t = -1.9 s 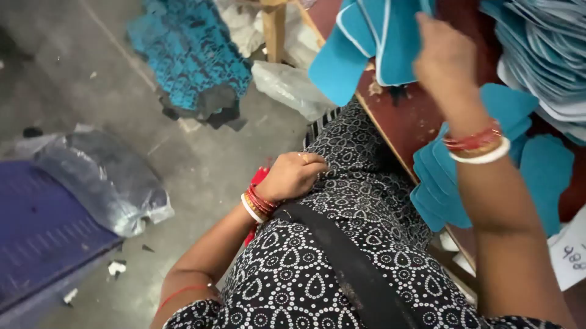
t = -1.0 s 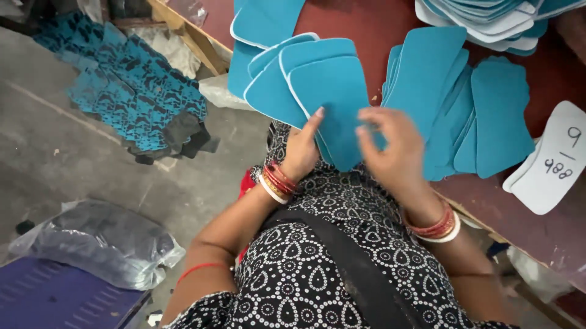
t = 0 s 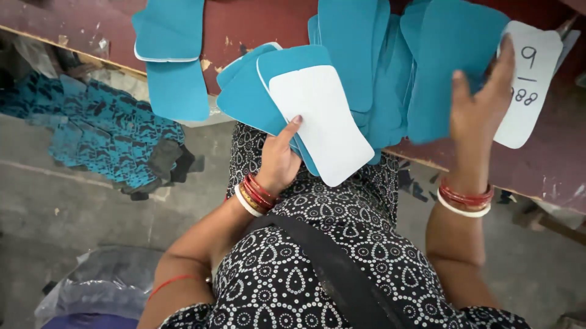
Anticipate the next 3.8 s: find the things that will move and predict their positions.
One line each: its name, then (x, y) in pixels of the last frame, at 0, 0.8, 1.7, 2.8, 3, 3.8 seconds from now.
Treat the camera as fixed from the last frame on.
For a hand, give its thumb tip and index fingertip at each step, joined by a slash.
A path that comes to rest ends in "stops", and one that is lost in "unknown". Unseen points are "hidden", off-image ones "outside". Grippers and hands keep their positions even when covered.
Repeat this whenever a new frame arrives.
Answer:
small bunch of teal and white fabric pieces: (293, 105) (277, 101) (278, 100) (297, 103) (299, 104) (282, 100)
teal fabric piece: (320, 123) (363, 75) hidden hidden hidden hidden
teal fabric piece: hidden hidden (325, 123) (451, 79) (451, 79) hidden
teal fabric piece: hidden hidden hidden hidden (312, 112) (397, 81)
left hand: (295, 120)/(301, 106) (280, 122)/(286, 109) (303, 125)/(303, 112) (302, 122)/(308, 118) (304, 120)/(313, 119) (280, 118)/(292, 108)
right hand: (456, 78)/(488, 42) (338, 123)/(353, 86) (339, 137)/(357, 111) (327, 120)/(335, 97) (338, 129)/(346, 121) (409, 94)/(420, 97)

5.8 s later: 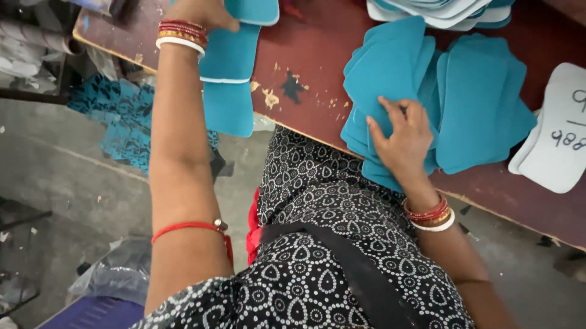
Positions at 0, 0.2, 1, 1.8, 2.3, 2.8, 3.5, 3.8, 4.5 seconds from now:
teal fabric piece: (249, 9) (258, 25) (338, 170) (412, 165) (431, 112) (454, 134) stops
teal fabric piece: hidden hidden hidden hidden (498, 92) (501, 110) (501, 110) (501, 110) hidden
teal fabric piece: hidden hidden hidden hidden hidden hidden (360, 68) (373, 171) (517, 105)
right hand: (370, 119)/(382, 99) (371, 117)/(380, 102) (351, 151)/(361, 129) (361, 151)/(373, 135) (480, 119)/(498, 117) (510, 129)/(523, 128) (385, 143)/(402, 119) (389, 146)/(392, 127) (507, 121)/(542, 96)

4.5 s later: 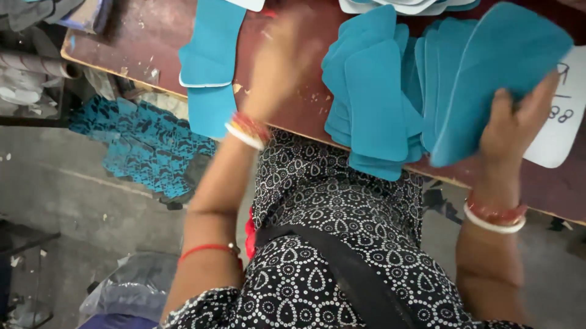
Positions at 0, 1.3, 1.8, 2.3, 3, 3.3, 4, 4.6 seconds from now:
few overlapping teal fabric pieces: (211, 69) (211, 69) (211, 69) (211, 69) (211, 69) (213, 65) (290, 133) (312, 91)
teal fabric piece: (494, 78) (470, 74) stops
teal fabric piece: (247, 4) (357, 90) (390, 72) (398, 81) (388, 91) (373, 91) hidden hidden
left hand: (309, 48)/(300, 17) (327, 98)/(334, 102) (307, 72)/(320, 54) (341, 111)/(350, 87) (193, 65)/(170, 62) (201, 89)/(187, 92) (282, 120)/(280, 109) (287, 111)/(299, 94)
right hand: (487, 95)/(517, 65) (357, 121)/(370, 80) (388, 100)/(395, 92) (398, 91)/(431, 67) (402, 88)/(412, 71) (369, 97)/(368, 71) (339, 118)/(337, 81) (360, 88)/(365, 73)

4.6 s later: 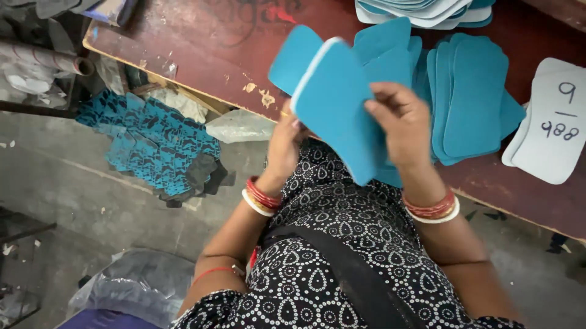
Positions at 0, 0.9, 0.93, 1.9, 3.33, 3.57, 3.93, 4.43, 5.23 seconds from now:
thick stack of teal and white fabric pieces: hidden hidden hidden hidden outside outside outside outside (294, 62)
few overlapping teal fabric pieces: (330, 101) (272, 79) (268, 76) (324, 80) hidden hidden hidden hidden hidden
teal fabric piece: hidden (274, 92) (267, 89) (482, 85) hidden hidden hidden hidden hidden
teal fabric piece: hidden hidden hidden hidden hidden hidden hidden (358, 6) (315, 76)
teal fabric piece: hidden hidden hidden hidden hidden hidden hidden outside (280, 22)
left hand: (298, 117)/(311, 102) (247, 99)/(253, 88) (242, 99)/(249, 87) (314, 116)/(309, 96) (282, 80)/(275, 59) (286, 78)/(282, 67) (286, 75)/(283, 71) (309, 89)/(298, 61) (282, 59)/(314, 51)
right hand: (371, 101)/(377, 87) (387, 113)/(420, 73) (387, 110)/(420, 67) (482, 129)/(489, 106) (479, 46)/(490, 30) (431, 15)/outside unknown

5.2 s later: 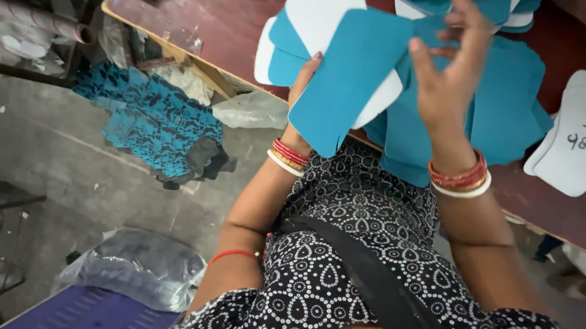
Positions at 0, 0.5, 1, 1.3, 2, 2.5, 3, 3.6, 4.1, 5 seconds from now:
thick stack of teal and white fabric pieces: (330, 64) (321, 68) (295, 67) (314, 72) (333, 87) (328, 94) (338, 93) (379, 106) (386, 148) (357, 110)
teal fabric piece: (348, 80) (352, 88) (419, 102) hidden hidden hidden hidden hidden hidden hidden
teal fabric piece: (320, 20) (307, 31) (313, 65) (356, 77) (491, 101) hidden hidden hidden hidden hidden
teal fabric piece: hidden hidden hidden hidden (375, 85) (501, 79) (513, 101) stops
left hand: (317, 59)/(350, 55) (323, 94)/(329, 79) (293, 77)/(290, 62) (332, 89)/(326, 73) (330, 103)/(327, 88) (332, 111)/(331, 100) (357, 125)/(358, 107) (333, 115)/(343, 82) (290, 88)/(364, 109) (359, 136)/(368, 115)
right hand: (410, 56)/(435, 29) (356, 110)/(378, 105) (435, 104)/(459, 78) (381, 98)/(399, 68) (480, 119)/(472, 110) (490, 104)/(507, 92) (416, 121)/(431, 93) (405, 131)/(405, 94) (439, 153)/(409, 125) (368, 130)/(405, 93)

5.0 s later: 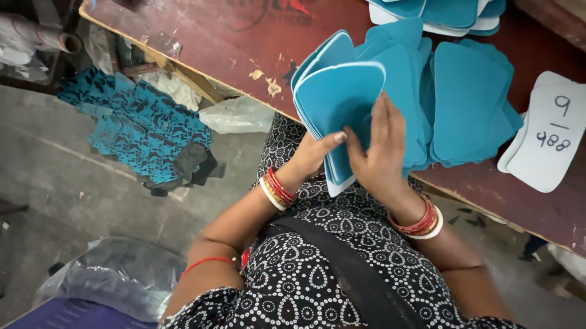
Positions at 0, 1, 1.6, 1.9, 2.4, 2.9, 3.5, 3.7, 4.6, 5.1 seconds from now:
thick stack of teal and white fabric pieces: (337, 110) (308, 93) (315, 95) (330, 99) (324, 106) (318, 102) (304, 107) (315, 109) (336, 108) (328, 110)
teal fabric piece: hidden (313, 82) (520, 75) (480, 94) (480, 94) (480, 94) (480, 94) (480, 94) hidden hidden
teal fabric piece: hidden hidden hidden hidden (331, 100) (329, 90) (405, 93) (396, 87) stops
teal fabric piece: hidden hidden hidden hidden hidden hidden (323, 108) (332, 112) (474, 99) (474, 99)
left hand: (341, 136)/(350, 114) (307, 107)/(319, 96) (311, 102)/(334, 82) (328, 125)/(341, 120) (324, 126)/(331, 113) (326, 135)/(331, 126) (305, 130)/(309, 116) (319, 136)/(326, 122) (322, 114)/(356, 96) (333, 133)/(348, 123)
right hand: (348, 130)/(381, 92) (391, 111)/(389, 97) (518, 113)/(518, 94) (424, 118)/(431, 108) (343, 139)/(368, 104) (341, 147)/(345, 140) (400, 122)/(408, 121) (381, 117)/(381, 106) (349, 145)/(358, 113) (369, 138)/(366, 115)

